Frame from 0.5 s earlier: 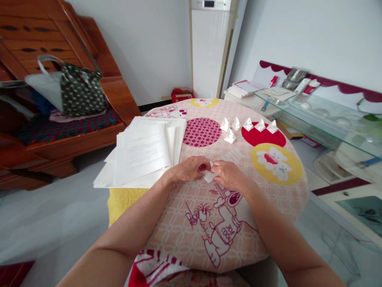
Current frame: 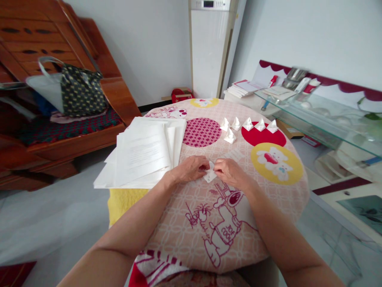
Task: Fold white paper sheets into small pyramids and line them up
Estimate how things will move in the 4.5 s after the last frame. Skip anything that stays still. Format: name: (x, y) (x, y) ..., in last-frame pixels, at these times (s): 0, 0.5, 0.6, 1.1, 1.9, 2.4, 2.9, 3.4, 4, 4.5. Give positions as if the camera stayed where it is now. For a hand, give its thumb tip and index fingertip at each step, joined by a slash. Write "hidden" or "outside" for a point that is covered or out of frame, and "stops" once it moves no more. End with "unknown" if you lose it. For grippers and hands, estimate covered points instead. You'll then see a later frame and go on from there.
left hand: (204, 172)/(206, 173) (204, 168)/(203, 170) (204, 167)/(203, 170) (204, 166)/(201, 168) (203, 164)/(201, 167) (206, 165)/(209, 164) (207, 167)/(213, 170) (207, 168)/(213, 170) (206, 166)/(212, 168) (205, 167)/(211, 167)
right hand: (217, 171)/(219, 179) (217, 170)/(219, 175) (217, 169)/(220, 175) (216, 169)/(218, 174) (217, 169)/(218, 172) (218, 169)/(219, 174) (217, 170)/(221, 174) (223, 172)/(222, 172) (212, 170)/(214, 171) (210, 170)/(214, 170)

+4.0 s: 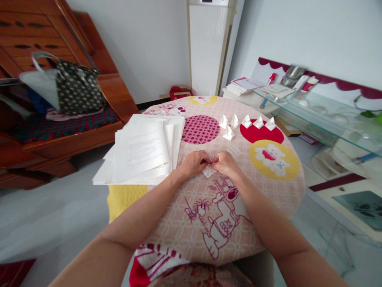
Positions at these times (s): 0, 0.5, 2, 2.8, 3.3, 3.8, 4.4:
small folded white paper: (209, 170) (209, 169) (211, 164) (214, 152) (213, 156) (215, 160) (218, 163)
left hand: (205, 163)/(211, 165) (204, 164)/(210, 164) (208, 159)/(210, 158) (212, 154)/(207, 157) (208, 159)/(207, 161) (213, 167)/(209, 171) (216, 171)/(211, 174)
right hand: (211, 167)/(212, 167) (208, 167)/(212, 167) (211, 161)/(216, 163) (217, 153)/(218, 158) (216, 156)/(212, 158) (214, 154)/(215, 162) (216, 155)/(218, 163)

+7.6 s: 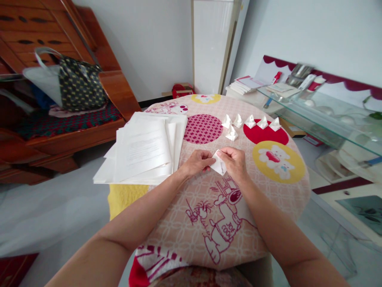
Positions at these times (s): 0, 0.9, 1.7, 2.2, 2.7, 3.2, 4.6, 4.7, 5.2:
small folded white paper: (219, 163) (219, 162) (216, 156) (210, 159) (211, 167) (212, 170) (212, 165) stops
left hand: (216, 161)/(211, 166) (214, 164)/(212, 165) (218, 153)/(213, 156) (208, 154)/(208, 156) (208, 160)/(209, 161) (203, 166)/(210, 166) (207, 168)/(209, 167) (208, 169)/(209, 168) (208, 162)/(203, 168)
right hand: (217, 152)/(218, 157) (219, 151)/(218, 156) (221, 147)/(215, 157) (221, 152)/(218, 153) (218, 162)/(221, 168) (218, 165)/(215, 167) (217, 168)/(220, 175) (217, 168)/(219, 174) (219, 166)/(220, 170)

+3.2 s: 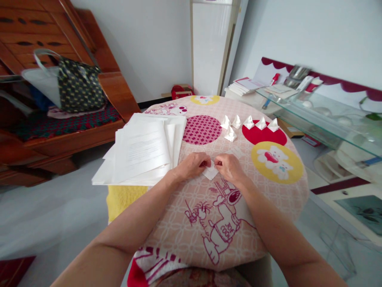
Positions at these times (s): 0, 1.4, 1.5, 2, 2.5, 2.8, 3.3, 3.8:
right hand: (217, 165)/(214, 168) (216, 169)/(219, 176) (216, 169)/(218, 175) (218, 166)/(219, 171) (219, 166)/(220, 170) (219, 166)/(220, 170) (219, 166)/(219, 169) (219, 165)/(218, 168)

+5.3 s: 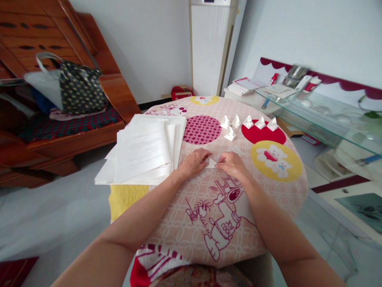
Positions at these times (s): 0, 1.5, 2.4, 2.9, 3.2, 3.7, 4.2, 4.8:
small folded white paper: (211, 163) (214, 160) (216, 156) (216, 157) (212, 157) (212, 160) (210, 158) (212, 156)
left hand: (204, 163)/(212, 156) (214, 159)/(212, 167) (209, 161)/(207, 164) (217, 161)/(211, 164) (218, 163)/(210, 168) (214, 152)/(209, 163) (211, 151)/(205, 158) (214, 151)/(209, 161)
right hand: (217, 166)/(219, 166) (215, 161)/(219, 165) (218, 157)/(223, 162) (217, 159)/(221, 164) (214, 159)/(217, 165) (215, 157)/(219, 165) stops

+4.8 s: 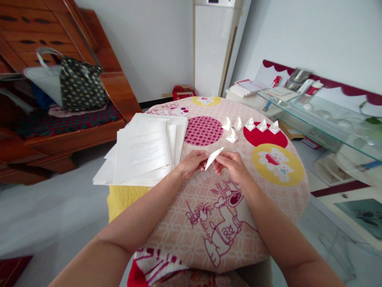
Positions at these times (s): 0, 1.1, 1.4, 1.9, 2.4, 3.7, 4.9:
right hand: (216, 157)/(214, 164) (215, 160)/(214, 162) (216, 161)/(216, 165) (217, 161)/(214, 162) (217, 158)/(216, 160) (210, 164)/(213, 171) (212, 162)/(215, 170)

